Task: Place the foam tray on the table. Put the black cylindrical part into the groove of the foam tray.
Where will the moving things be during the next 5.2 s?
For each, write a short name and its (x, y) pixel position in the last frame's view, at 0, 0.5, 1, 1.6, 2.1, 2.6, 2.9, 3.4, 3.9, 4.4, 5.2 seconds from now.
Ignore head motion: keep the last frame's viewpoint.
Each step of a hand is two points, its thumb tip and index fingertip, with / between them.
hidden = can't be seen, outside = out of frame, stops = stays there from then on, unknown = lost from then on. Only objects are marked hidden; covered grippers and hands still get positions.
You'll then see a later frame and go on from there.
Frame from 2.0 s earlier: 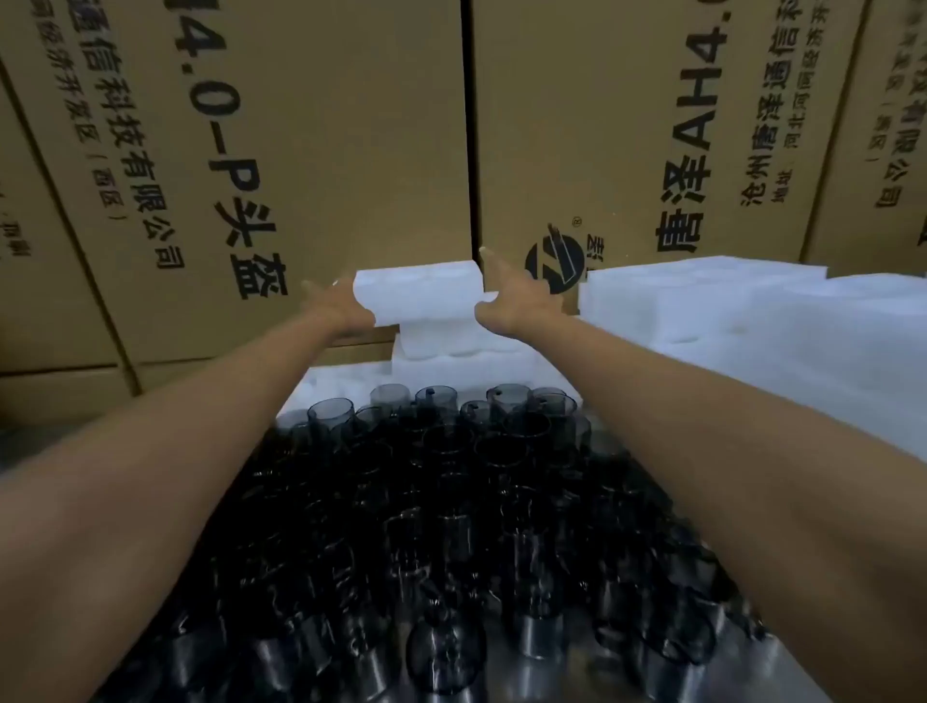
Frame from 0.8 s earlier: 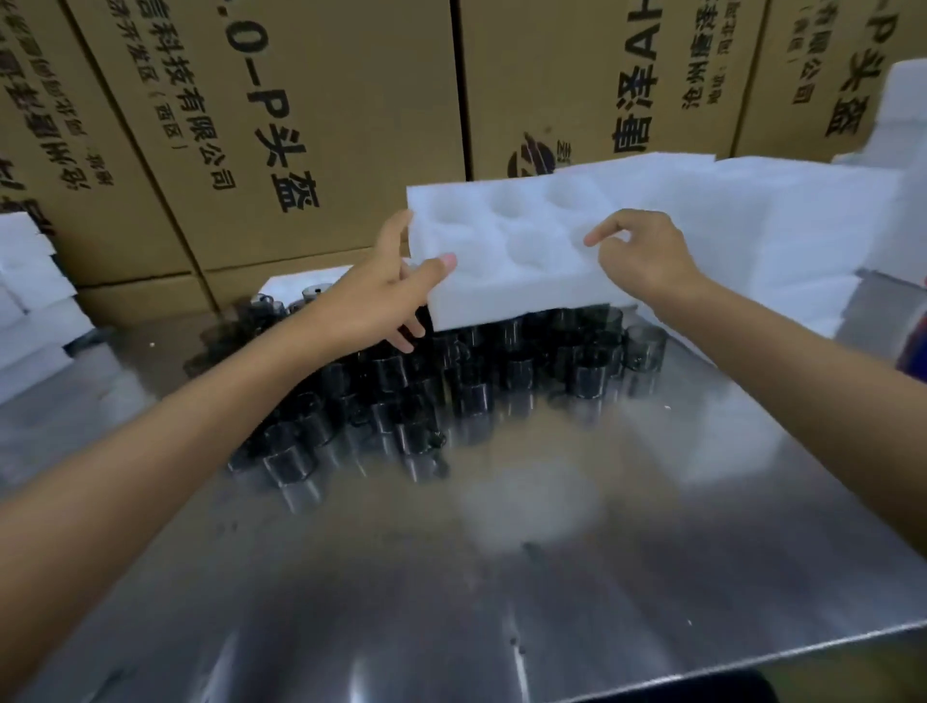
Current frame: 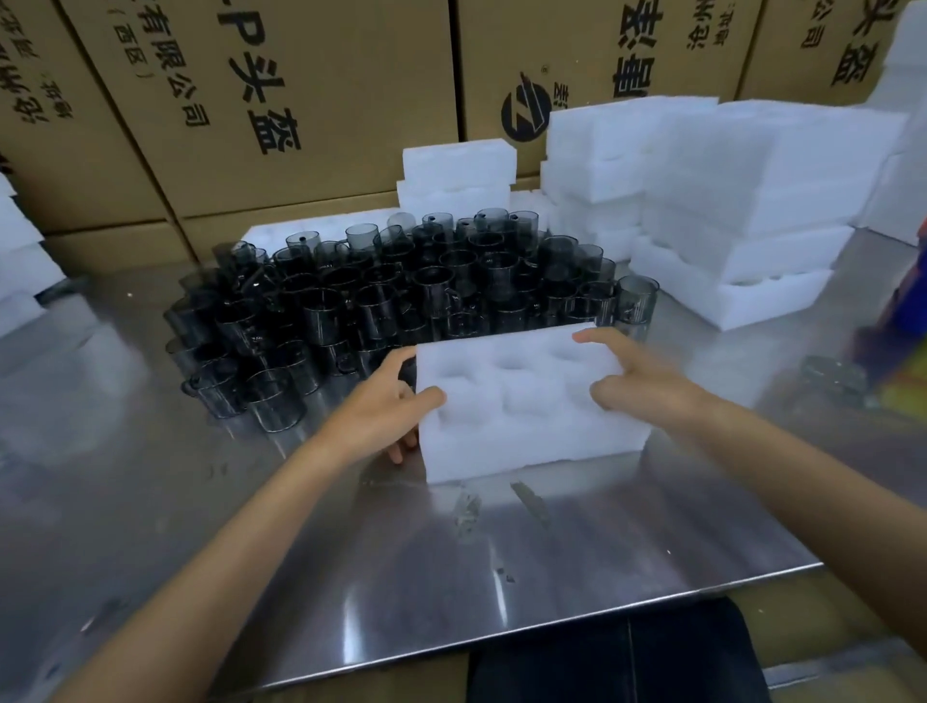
white foam tray: (529, 401) (516, 386) (506, 391) stops
smoky black glass cup: (322, 315) (322, 315) (321, 315) (427, 287) (421, 323) (423, 341) (424, 347) stops
smoky black glass cup: hidden hidden hidden hidden hidden hidden hidden hidden (365, 319) (420, 287) (481, 316)
left hand: (440, 394)/(427, 347) (353, 308)/(350, 294) (337, 325)/(323, 324) (437, 316)/(413, 254) (429, 346)/(419, 289) (433, 360)/(419, 310) (419, 348)/(417, 318) (414, 348)/(411, 309) (389, 319)/(374, 313) (420, 327)/(399, 258) (496, 346)/(484, 286)
right hand: (600, 385)/(572, 336) (569, 337)/(558, 322) (551, 341)/(557, 326) (470, 288)/(461, 284) (441, 349)/(448, 357) (454, 337)/(436, 312) (446, 347)/(433, 323) (446, 362)/(438, 340) (443, 325)/(431, 309) (457, 303)/(452, 306) (510, 332)/(539, 351)

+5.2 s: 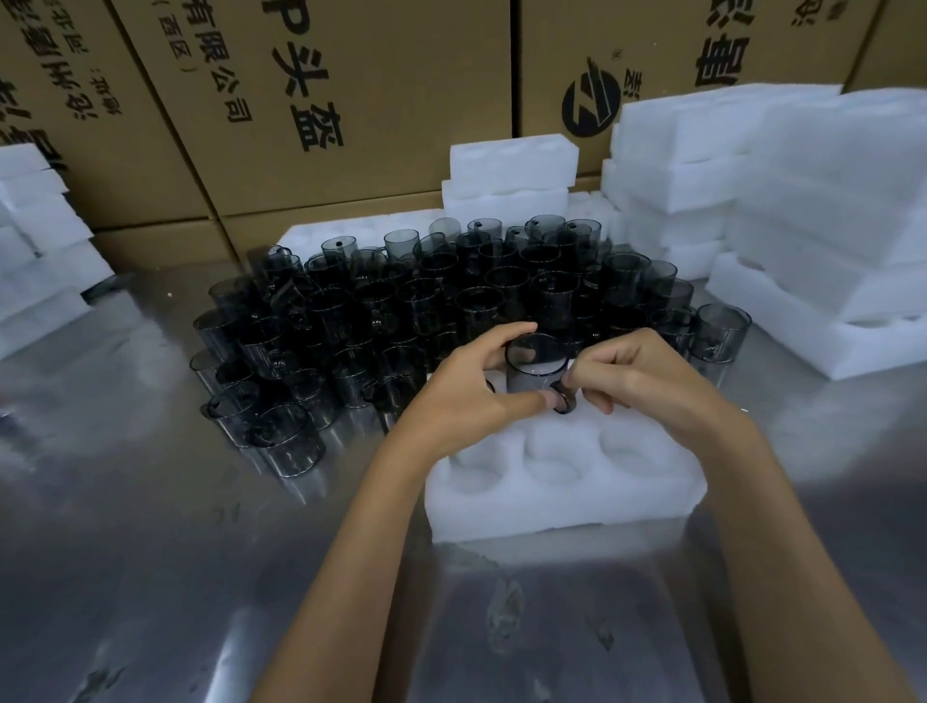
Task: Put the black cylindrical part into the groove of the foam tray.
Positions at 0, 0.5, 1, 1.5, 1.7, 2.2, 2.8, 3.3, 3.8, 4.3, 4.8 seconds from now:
smoky black glass cup: (536, 368) (536, 382) (531, 389) (474, 396) stops
smoky black glass cup: (481, 310) (481, 310) (481, 310) (481, 310) (477, 315) (477, 319) (459, 315) (510, 353) (532, 365) (538, 375) (538, 377)
left hand: (550, 396)/(537, 319) (558, 399)/(529, 341) (520, 381)/(528, 351) (468, 387)/(481, 346) (456, 383)/(468, 344) (458, 382)/(473, 362) (469, 345)/(431, 277) (516, 361)/(494, 299) (537, 385)/(525, 347) (525, 364)/(531, 341) (517, 366)/(512, 332)
right hand: (567, 379)/(604, 408) (559, 373)/(543, 360) (535, 389)/(530, 375) (512, 354)/(504, 329) (505, 326)/(504, 331) (492, 326)/(491, 340) (489, 354)/(490, 357) (538, 359)/(544, 379) (556, 344)/(560, 353) (547, 368)/(527, 347) (546, 347)/(529, 335)

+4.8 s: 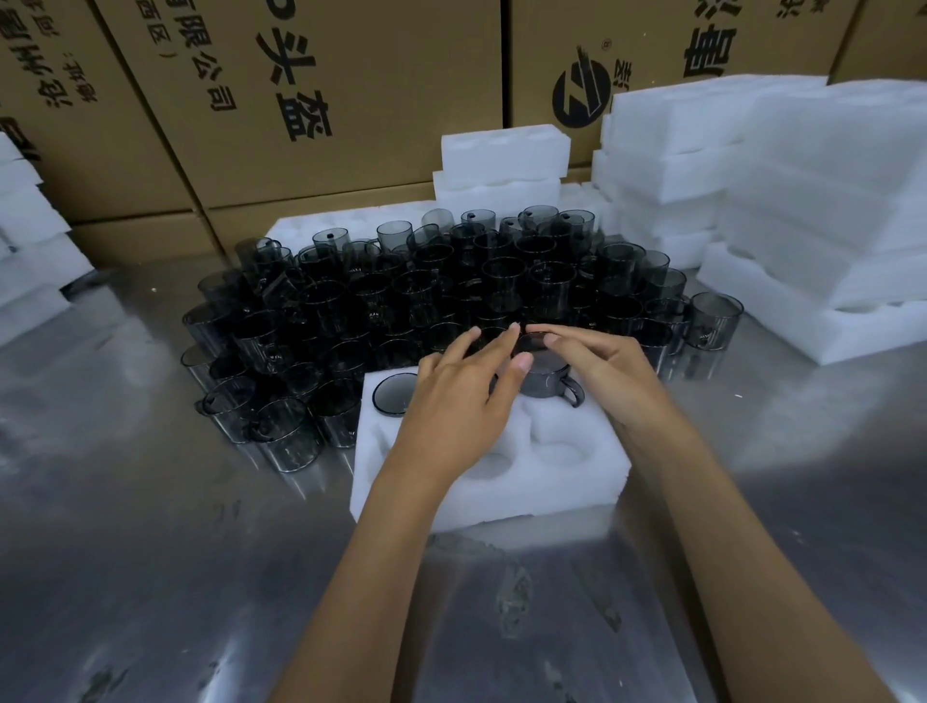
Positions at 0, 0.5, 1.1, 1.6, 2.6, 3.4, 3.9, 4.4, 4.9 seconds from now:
smoky black glass cup: hidden hidden hidden hidden (499, 292) (539, 347) (556, 405) (566, 424) (564, 438)
left hand: (519, 355)/(512, 322) (521, 360)/(523, 326) (524, 374)/(524, 345) (509, 362)/(517, 340) (501, 342)/(469, 271) (511, 356)/(507, 299) (534, 367)/(539, 364) (545, 403)/(546, 393) (546, 432)/(537, 362)
right hand: (547, 337)/(529, 325) (556, 344)/(533, 330) (552, 366)/(534, 342) (599, 315)/(584, 287) (514, 331)/(511, 288) (541, 365)/(541, 312) (550, 435)/(557, 370) (561, 399)/(555, 392) (552, 404)/(557, 339)

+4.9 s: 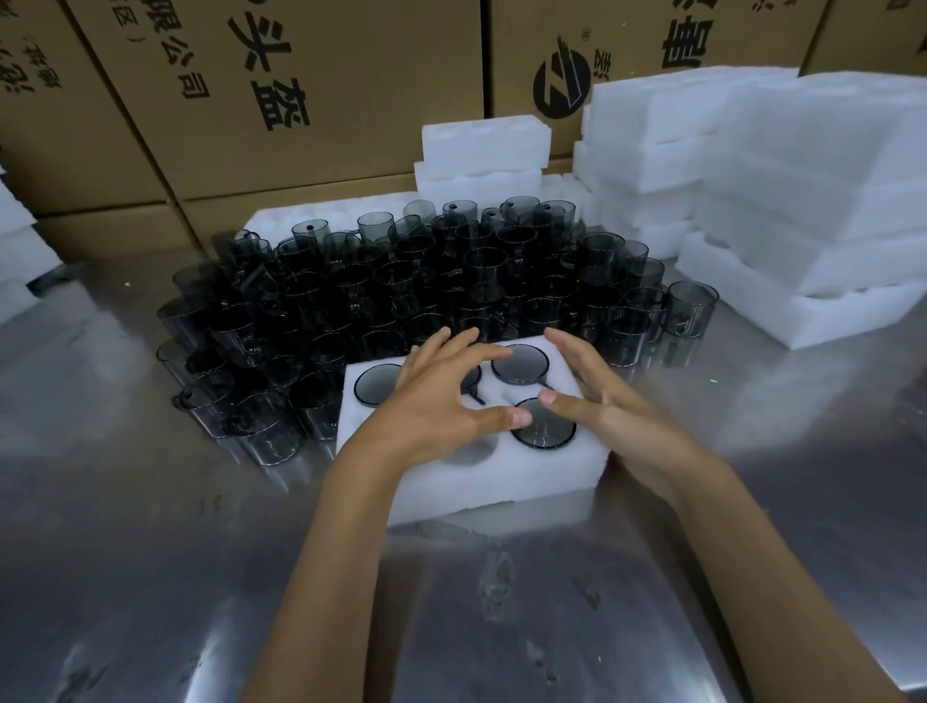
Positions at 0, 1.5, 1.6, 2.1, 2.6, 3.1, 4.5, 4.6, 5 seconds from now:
smoky black glass cup: (543, 423) (522, 418) stops
smoky black glass cup: hidden (341, 273) (353, 253) (449, 310) (433, 328) (422, 388) (430, 411) (432, 413) (439, 424)
left hand: (527, 419)/(518, 351) (374, 296)/(350, 262) (383, 289)/(360, 254) (417, 321)/(430, 277) (417, 343)/(421, 292) (439, 417)/(444, 359) (447, 455)/(444, 395) (452, 450)/(448, 396) (445, 434)/(451, 402)
right hand: (533, 391)/(538, 328) (560, 323)/(560, 306) (536, 301)/(537, 274) (492, 316)/(458, 298) (455, 375)/(446, 305) (462, 431)/(444, 371) (470, 409)/(447, 381) (476, 402)/(451, 360) (484, 413)/(450, 380)

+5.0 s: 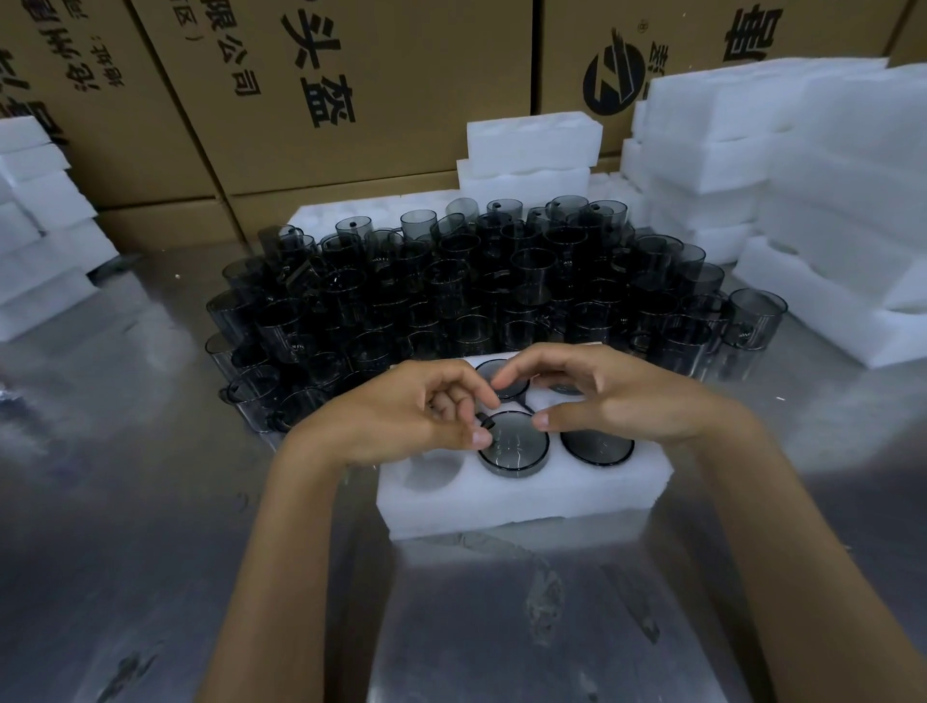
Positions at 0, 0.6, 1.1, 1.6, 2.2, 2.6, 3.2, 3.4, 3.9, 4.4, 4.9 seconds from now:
smoky black glass cup: hidden hidden (299, 351) (479, 315) (516, 330) (453, 407) (421, 432) (425, 440) (429, 455) stops
left hand: (494, 443)/(500, 410) (344, 329)/(323, 288) (309, 354)/(293, 332) (468, 356)/(453, 333) (501, 368)/(495, 287) (444, 388)/(442, 369) (406, 407)/(413, 380) (416, 413)/(423, 377) (418, 435)/(424, 372) (422, 434)/(424, 355) (435, 447)/(420, 354)
right hand: (534, 422)/(499, 386) (528, 368)/(512, 348) (527, 366)/(509, 353) (519, 356)/(512, 303) (487, 369)/(528, 302) (406, 458)/(450, 370) (397, 491)/(436, 405) (401, 493)/(445, 422) (429, 456)/(416, 401) (425, 460)/(417, 400) (581, 357)/(627, 404)

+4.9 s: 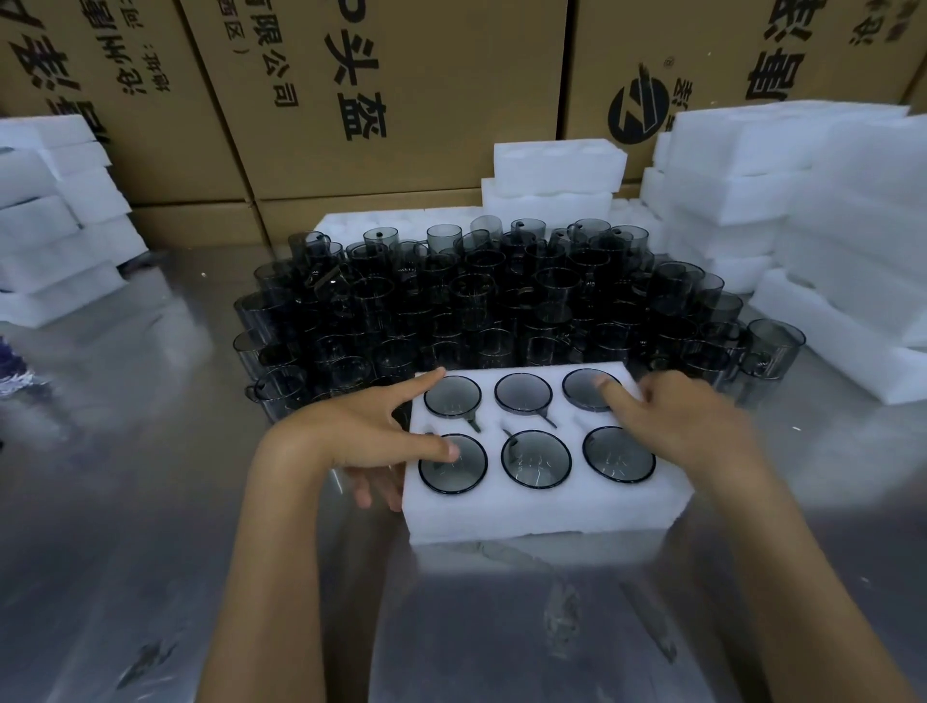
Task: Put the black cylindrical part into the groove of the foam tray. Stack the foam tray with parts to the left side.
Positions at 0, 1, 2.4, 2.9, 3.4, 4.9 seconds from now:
white foam tray: (542, 451) (433, 249) (255, 237) (264, 239) stops
white foam tray: (559, 167) (559, 167) (559, 167) (559, 167) (561, 166) (592, 357)
smoky black glass cup: (452, 396) (339, 206) hidden hidden hidden hidden
smoky black glass cup: (523, 393) (388, 163) hidden hidden hidden hidden
smoky black glass cup: (589, 388) (443, 195) hidden hidden hidden hidden
smoky black glass cup: (618, 454) (497, 228) hidden hidden hidden hidden
smoky black glass cup: (536, 458) (426, 279) hidden hidden hidden hidden
smoky black glass cup: (452, 462) (391, 241) hidden hidden hidden hidden
left hand: (458, 454)/(445, 363) (451, 281)/(412, 262) (265, 239)/(261, 242) (322, 180)/(331, 180) (499, 184)/(501, 146) (534, 381)/(505, 314)
right hand: (602, 376)/(647, 424) (504, 271)/(534, 281) (409, 318)/(406, 318) (421, 318)/(416, 311) (510, 331)/(504, 313) (701, 348)/(702, 302)

